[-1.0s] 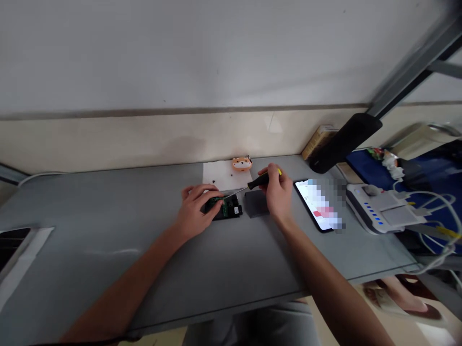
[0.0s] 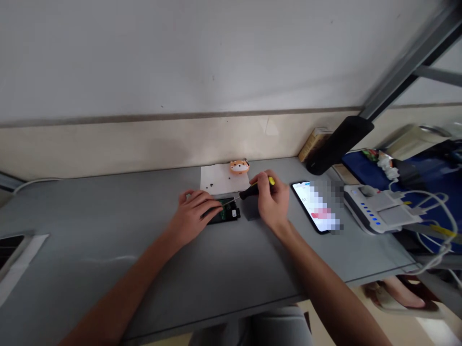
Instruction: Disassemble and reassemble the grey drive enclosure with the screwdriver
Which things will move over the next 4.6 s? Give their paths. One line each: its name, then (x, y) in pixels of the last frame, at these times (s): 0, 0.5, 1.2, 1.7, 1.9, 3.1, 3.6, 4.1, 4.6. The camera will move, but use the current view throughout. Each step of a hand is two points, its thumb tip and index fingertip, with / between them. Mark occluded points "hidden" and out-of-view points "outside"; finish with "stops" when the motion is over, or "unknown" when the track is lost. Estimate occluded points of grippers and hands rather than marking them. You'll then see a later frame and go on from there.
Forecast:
left hand: (219, 205)/(219, 209) (227, 213)/(227, 205) (224, 215)/(227, 198) (225, 215)/(229, 198) (224, 215)/(230, 199) (204, 206)/(209, 205) (224, 212)/(226, 197) (228, 215)/(230, 203) (229, 216)/(230, 205)
right hand: (260, 172)/(252, 187) (255, 179)/(251, 194) (259, 175)/(253, 189) (253, 179)/(250, 193) stops

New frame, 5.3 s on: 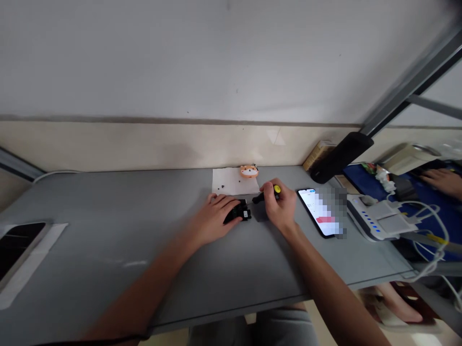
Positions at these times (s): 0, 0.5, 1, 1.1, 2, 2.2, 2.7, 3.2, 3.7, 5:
black and yellow screwdriver: (260, 197) (263, 195) (265, 195) (266, 195) (266, 194) (266, 194) (268, 194) (270, 190) stops
left hand: (240, 215)/(242, 205) (218, 198)/(218, 199) (217, 203)/(218, 205) (217, 203)/(219, 205) (238, 216)/(241, 198) (236, 216)/(240, 198) (237, 216)/(242, 199) (237, 216)/(241, 201) (222, 200)/(223, 194) (219, 204)/(222, 206)
right hand: (266, 182)/(261, 194) (272, 179)/(266, 192) (274, 179)/(267, 191) (275, 179)/(267, 191) (276, 179)/(267, 190) (277, 179)/(267, 190) (277, 178)/(269, 190) (282, 171)/(273, 186) stops

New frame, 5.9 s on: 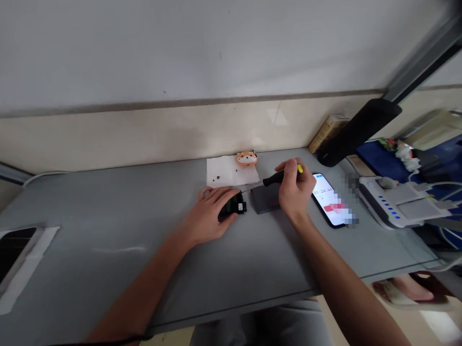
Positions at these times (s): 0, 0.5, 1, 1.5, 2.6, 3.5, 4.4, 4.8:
black and yellow screwdriver: (273, 179) (272, 180) (268, 185) (264, 186) (268, 183) (261, 186) stops
left hand: (232, 211)/(240, 193) (231, 211)/(232, 201) (232, 211)/(229, 202) (233, 211)/(229, 202) (235, 212)/(232, 202) stops
right hand: (290, 158)/(276, 173) (291, 161)/(275, 176) (285, 164)/(272, 179) (275, 166)/(265, 181) (282, 162)/(271, 178) (271, 166)/(263, 181) stops

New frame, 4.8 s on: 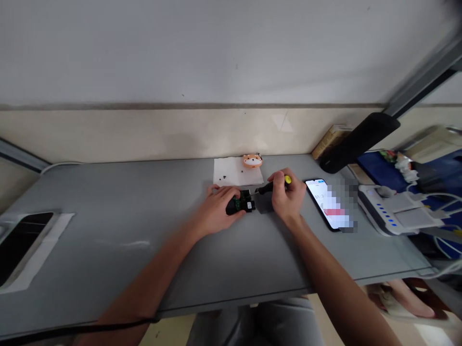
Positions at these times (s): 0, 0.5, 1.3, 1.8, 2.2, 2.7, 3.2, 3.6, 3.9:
black and yellow screwdriver: (267, 187) (265, 189) (262, 177) (261, 179) (262, 178) (262, 174) (257, 175) (257, 174) (262, 176)
right hand: (277, 171)/(269, 185) (274, 172)/(270, 187) (269, 153)/(254, 163) (267, 153)/(258, 166) (266, 152)/(264, 169) (265, 152)/(266, 169) (266, 152)/(267, 163) (265, 149)/(264, 161) (260, 150)/(269, 166)

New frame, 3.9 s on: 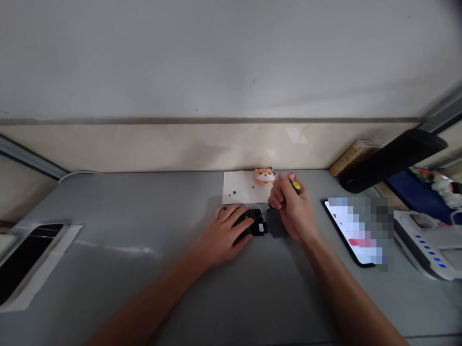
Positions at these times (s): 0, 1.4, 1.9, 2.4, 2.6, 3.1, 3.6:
black and yellow screwdriver: (279, 200) (279, 199) (280, 199) (271, 209) (283, 203) (284, 202) (278, 199)
left hand: (250, 232)/(252, 222) (249, 230)/(254, 223) (247, 227)/(253, 221) (246, 225)/(253, 222) (246, 226)/(253, 222) (244, 225)/(253, 221) (243, 222)/(253, 221)
right hand: (279, 173)/(287, 188) (301, 171)/(283, 185) (298, 168)/(281, 191) (276, 176)/(278, 196) (309, 160)/(292, 187) (305, 164)/(289, 190) (288, 173)/(274, 186)

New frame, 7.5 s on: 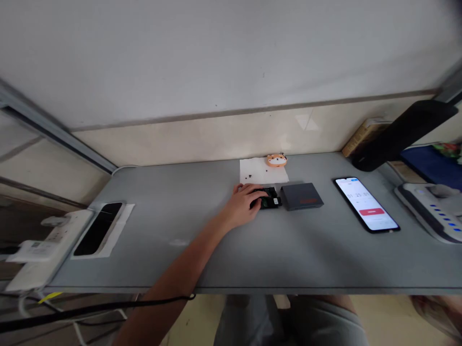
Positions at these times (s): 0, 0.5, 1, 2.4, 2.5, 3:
black and yellow screwdriver: hidden hidden (386, 157) (283, 169) stops
left hand: (258, 199)/(267, 198) (258, 199)/(268, 198) (264, 207)/(268, 196) (250, 184)/(250, 183) stops

